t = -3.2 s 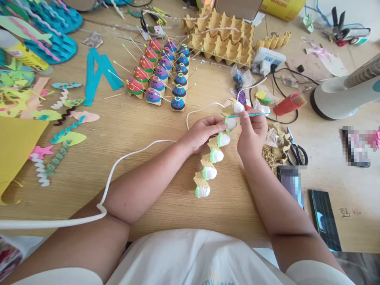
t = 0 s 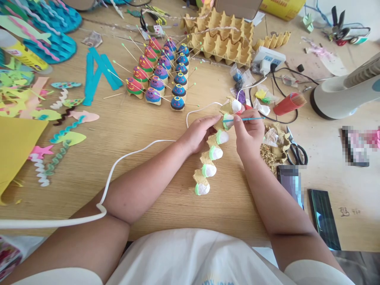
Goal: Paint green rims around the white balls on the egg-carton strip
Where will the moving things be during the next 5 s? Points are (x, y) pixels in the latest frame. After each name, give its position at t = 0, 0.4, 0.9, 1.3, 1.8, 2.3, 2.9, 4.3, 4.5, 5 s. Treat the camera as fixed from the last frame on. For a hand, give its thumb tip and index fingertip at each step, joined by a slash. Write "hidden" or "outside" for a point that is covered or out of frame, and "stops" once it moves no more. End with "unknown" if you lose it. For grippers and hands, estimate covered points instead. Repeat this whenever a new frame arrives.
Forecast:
egg-carton strip with white balls: (217, 144) (217, 143) (214, 142) (215, 142) (215, 142) (214, 141) (213, 141) (210, 139) stops
thin blue craft tool: (245, 120) (244, 120) (239, 126) (243, 122) (240, 122) (244, 124) (241, 121) (240, 121) (242, 121) (245, 121)
left hand: (224, 113)/(225, 119) (226, 115)/(226, 120) (223, 113)/(222, 119) (226, 112)/(224, 119) (225, 112)/(222, 119) (225, 113)/(223, 118) (225, 112)/(223, 117) (220, 111)/(223, 115) (219, 111)/(222, 115) (216, 107)/(221, 111)
right hand: (236, 115)/(236, 122) (235, 115)/(236, 122) (229, 123)/(229, 124) (234, 119)/(233, 122) (231, 118)/(232, 123) (235, 121)/(233, 123) (232, 118)/(231, 122) (232, 120)/(231, 121) (233, 118)/(232, 121) (238, 118)/(236, 123)

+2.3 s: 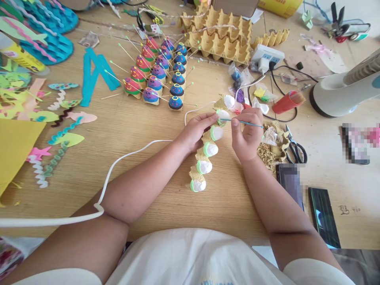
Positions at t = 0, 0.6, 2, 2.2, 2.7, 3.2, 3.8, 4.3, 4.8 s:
egg-carton strip with white balls: (212, 140) (212, 140) (209, 139) (209, 139) (207, 136) stops
thin blue craft tool: (242, 123) (239, 120) (239, 120) (240, 120) (243, 120) (242, 120) (243, 118) (242, 119) (248, 116)
left hand: (223, 112)/(221, 117) (223, 111)/(222, 117) (218, 110)/(221, 115) (217, 110)/(220, 114) (213, 106)/(219, 110) (216, 100)/(225, 110) (219, 105)/(225, 111) (217, 99)/(226, 110) (213, 101)/(222, 113)
right hand: (232, 120)/(231, 122) (230, 117)/(229, 121) (230, 119)/(229, 120) (231, 117)/(230, 120) (236, 117)/(234, 122) (234, 118)/(232, 121) (235, 117)/(232, 117) (235, 117)/(232, 120) (249, 111)/(241, 117)

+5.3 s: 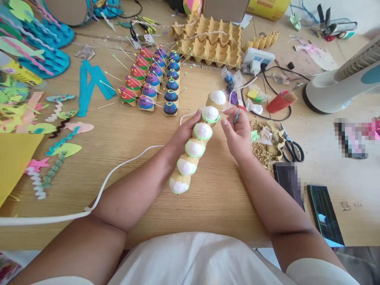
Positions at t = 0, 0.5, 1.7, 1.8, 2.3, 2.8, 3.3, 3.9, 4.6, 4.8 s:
left hand: (206, 104)/(209, 117) (207, 106)/(210, 118) (206, 106)/(209, 120) (207, 107)/(209, 120) (209, 109)/(210, 124) (209, 109)/(209, 125) (208, 109)/(209, 123) stops

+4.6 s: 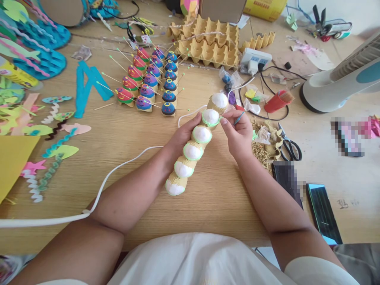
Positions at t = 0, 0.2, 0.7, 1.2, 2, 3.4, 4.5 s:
thin blue craft tool: (239, 119) (239, 118) (240, 116) (240, 118) (228, 128) stops
left hand: (204, 109)/(207, 123) (206, 109)/(208, 122) (206, 109)/(207, 125) (204, 103)/(209, 119) (207, 103)/(215, 114) (203, 102)/(214, 113) (203, 108)/(213, 110)
right hand: (221, 119)/(221, 117) (222, 118)/(221, 116) (226, 115)/(223, 112) (243, 109)/(230, 118) (214, 125)/(216, 125) (216, 125)/(221, 129) (216, 125)/(222, 129)

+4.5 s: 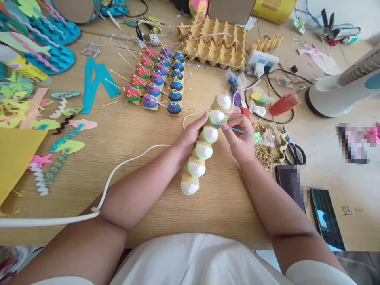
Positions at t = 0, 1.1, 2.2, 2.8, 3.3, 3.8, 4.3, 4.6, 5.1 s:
left hand: (209, 108)/(219, 110) (209, 108)/(218, 107) (203, 101)/(218, 108) (205, 100)/(218, 112) (210, 104)/(218, 115) stops

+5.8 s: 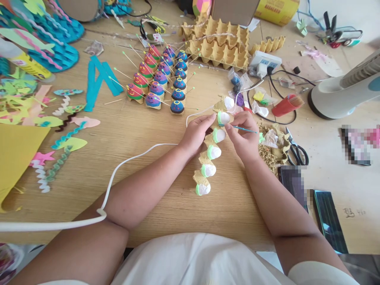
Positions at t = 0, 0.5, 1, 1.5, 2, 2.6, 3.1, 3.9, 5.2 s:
right hand: (226, 124)/(230, 128) (226, 125)/(229, 128) (224, 125)/(228, 127) (226, 125)/(228, 128) (224, 124)/(227, 126) (228, 122)/(230, 126) (226, 123)/(229, 126) (220, 130)/(225, 132) (224, 128)/(227, 131)

